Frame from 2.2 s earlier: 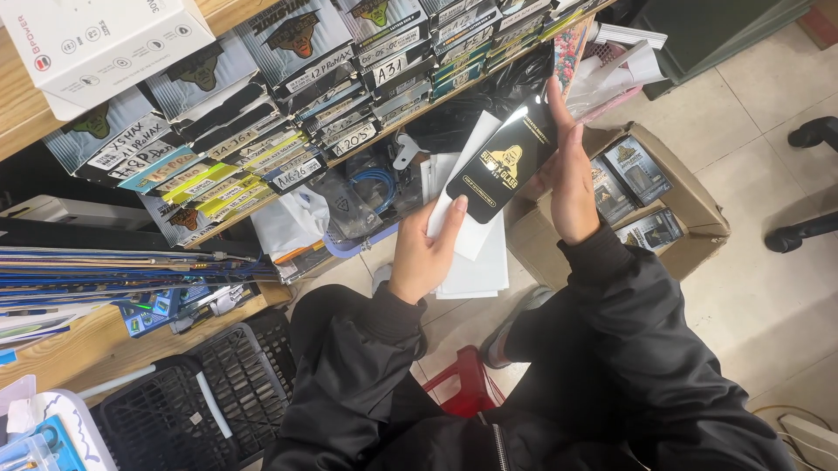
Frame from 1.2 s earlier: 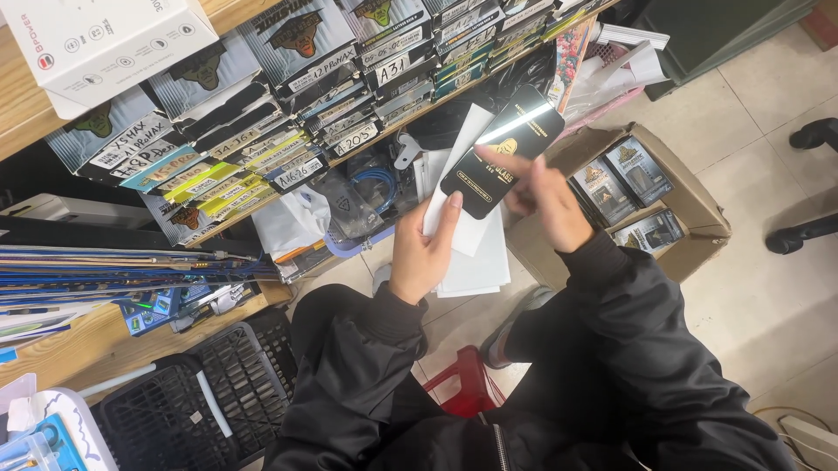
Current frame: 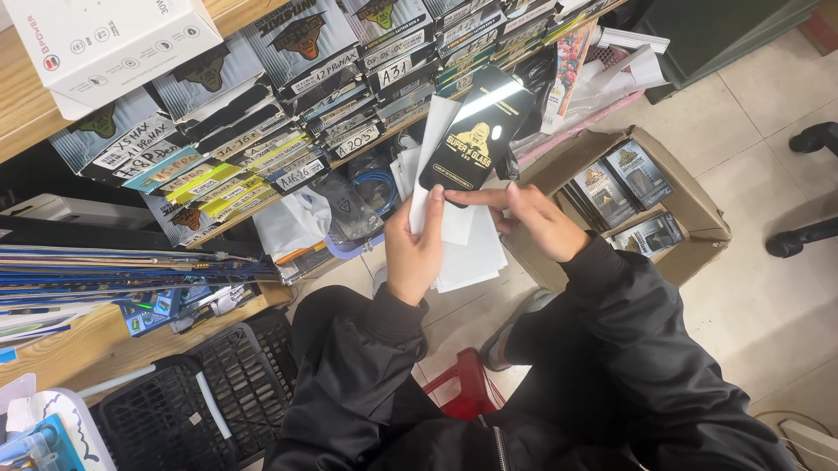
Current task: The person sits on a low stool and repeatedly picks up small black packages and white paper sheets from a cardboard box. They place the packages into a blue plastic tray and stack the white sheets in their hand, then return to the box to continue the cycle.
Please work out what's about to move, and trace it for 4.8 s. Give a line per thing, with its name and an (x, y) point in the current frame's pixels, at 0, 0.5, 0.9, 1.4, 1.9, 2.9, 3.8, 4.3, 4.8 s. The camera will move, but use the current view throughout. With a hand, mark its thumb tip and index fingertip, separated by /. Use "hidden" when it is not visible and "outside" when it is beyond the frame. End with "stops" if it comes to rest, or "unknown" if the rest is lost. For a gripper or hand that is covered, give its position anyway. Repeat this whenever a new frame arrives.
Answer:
black screen protector with gold logo: (474, 139) (486, 143) (484, 143) (474, 138) (483, 145) (509, 161) (520, 169) (506, 154) (510, 163)
white paper sleeve: (443, 170) (451, 174) (450, 173) (441, 170) (451, 174) (484, 184) (487, 187) (471, 183) (474, 189)
stack of white paper sleeves: (458, 234) (465, 236) (464, 236) (457, 233) (464, 234) (485, 238) (491, 239) (478, 237) (480, 240)
left hand: (441, 187)/(451, 194) (450, 191)/(457, 200) (447, 199)/(451, 186) (437, 187)/(447, 196) (446, 188)/(454, 196) (480, 196)/(484, 202) (485, 194)/(487, 222) (468, 191)/(473, 217) (469, 195)/(474, 215)
right hand: (512, 176)/(458, 216) (580, 140)/(496, 140) (571, 138)/(542, 89) (506, 193)/(446, 179) (542, 163)/(474, 177) (574, 156)/(560, 108) (603, 137)/(560, 106) (519, 182)/(485, 153) (505, 181)/(485, 230)

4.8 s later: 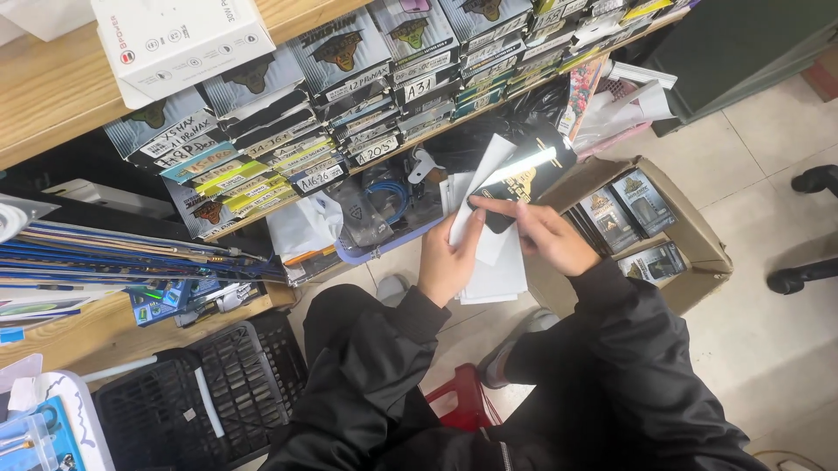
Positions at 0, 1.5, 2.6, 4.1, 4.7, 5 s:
black screen protector with gold logo: (522, 177) (486, 166) (490, 172) (522, 177) (502, 206) (567, 152)
white paper sleeve: (486, 199) (453, 188) (457, 192) (477, 196) (471, 246) (477, 253)
stack of white paper sleeves: (488, 249) (461, 239) (464, 239) (477, 247) (459, 223) (459, 224)
left hand: (481, 204)/(485, 224) (452, 199)/(458, 217) (453, 198)/(459, 215) (482, 214)/(479, 222) (466, 206)/(469, 208) (480, 215)/(477, 218)
right hand: (518, 192)/(494, 239) (532, 180)/(511, 146) (513, 196)/(488, 162) (519, 183)/(513, 185) (498, 212)/(498, 212) (564, 166)/(559, 169)

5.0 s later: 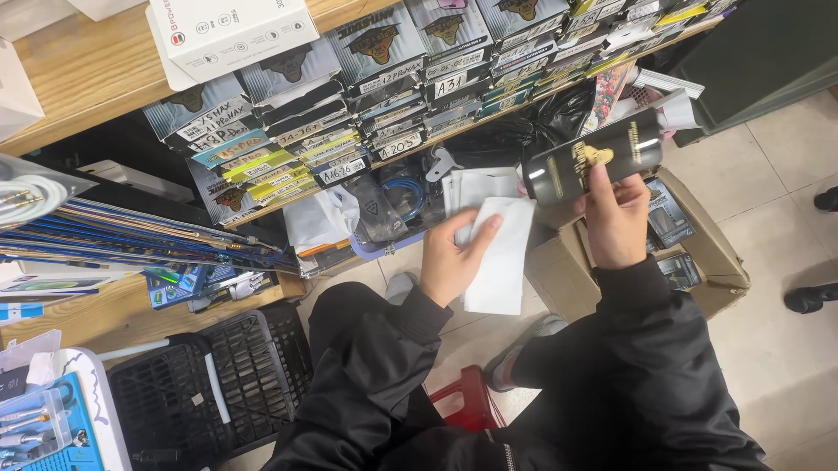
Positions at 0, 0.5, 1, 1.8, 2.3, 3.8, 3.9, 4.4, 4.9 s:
black screen protector with gold logo: (592, 160) (588, 165) (573, 173) (572, 172) (549, 186) hidden hidden hidden hidden
white paper sleeve: (499, 255) (508, 266) (508, 268) (509, 269) (510, 269) (500, 265) (500, 264) (513, 268) (760, 254)
stack of white paper sleeves: (482, 225) (491, 231) (491, 233) (494, 234) (495, 234) (490, 234) (489, 232) (490, 234) (506, 243)
left hand: (504, 218)/(499, 220) (514, 227)/(511, 232) (518, 227)/(515, 235) (520, 228)/(517, 240) (522, 225)/(516, 241) (507, 223)/(506, 234) (504, 222)/(504, 234) (494, 226)/(496, 234) (507, 222)/(517, 233)
right hand: (588, 173)/(583, 175) (577, 181)/(574, 174) (569, 185)/(563, 180) (573, 179)/(560, 178) (548, 188)/(543, 186) (529, 221)/(517, 213) (527, 220)/(516, 210) (533, 256)/(536, 264) (769, 264)/(764, 239)

